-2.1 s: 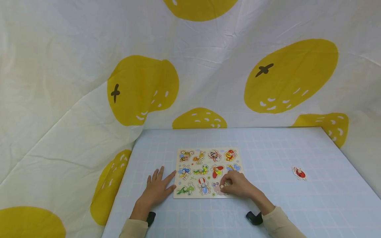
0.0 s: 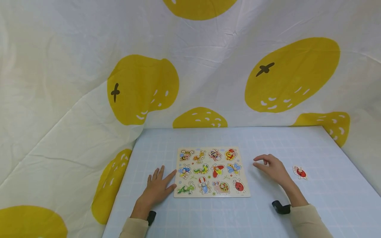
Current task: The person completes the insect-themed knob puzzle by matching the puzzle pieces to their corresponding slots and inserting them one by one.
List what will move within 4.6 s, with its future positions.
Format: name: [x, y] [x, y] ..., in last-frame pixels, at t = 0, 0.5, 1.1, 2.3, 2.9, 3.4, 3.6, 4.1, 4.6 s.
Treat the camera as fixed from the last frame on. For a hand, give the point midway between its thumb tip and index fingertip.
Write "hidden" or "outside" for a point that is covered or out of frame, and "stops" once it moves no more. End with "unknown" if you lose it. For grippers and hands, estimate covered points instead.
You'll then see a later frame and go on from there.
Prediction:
red ladybug puzzle piece: [301, 173] [301, 173] [301, 173] [300, 172] [284, 169] [266, 170] [259, 172] [244, 177] [239, 184]
right hand: [255, 163] [284, 157] [301, 163] [303, 173] [286, 169] [267, 172] [260, 174] [245, 179] [239, 185]

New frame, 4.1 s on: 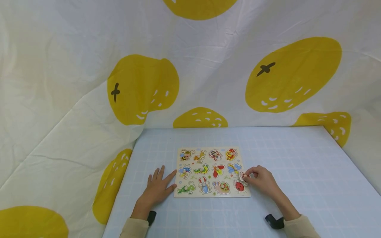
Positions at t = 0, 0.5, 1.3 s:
red ladybug puzzle piece: [245, 178] [239, 184] [239, 186]
right hand: [245, 179] [239, 185] [238, 187]

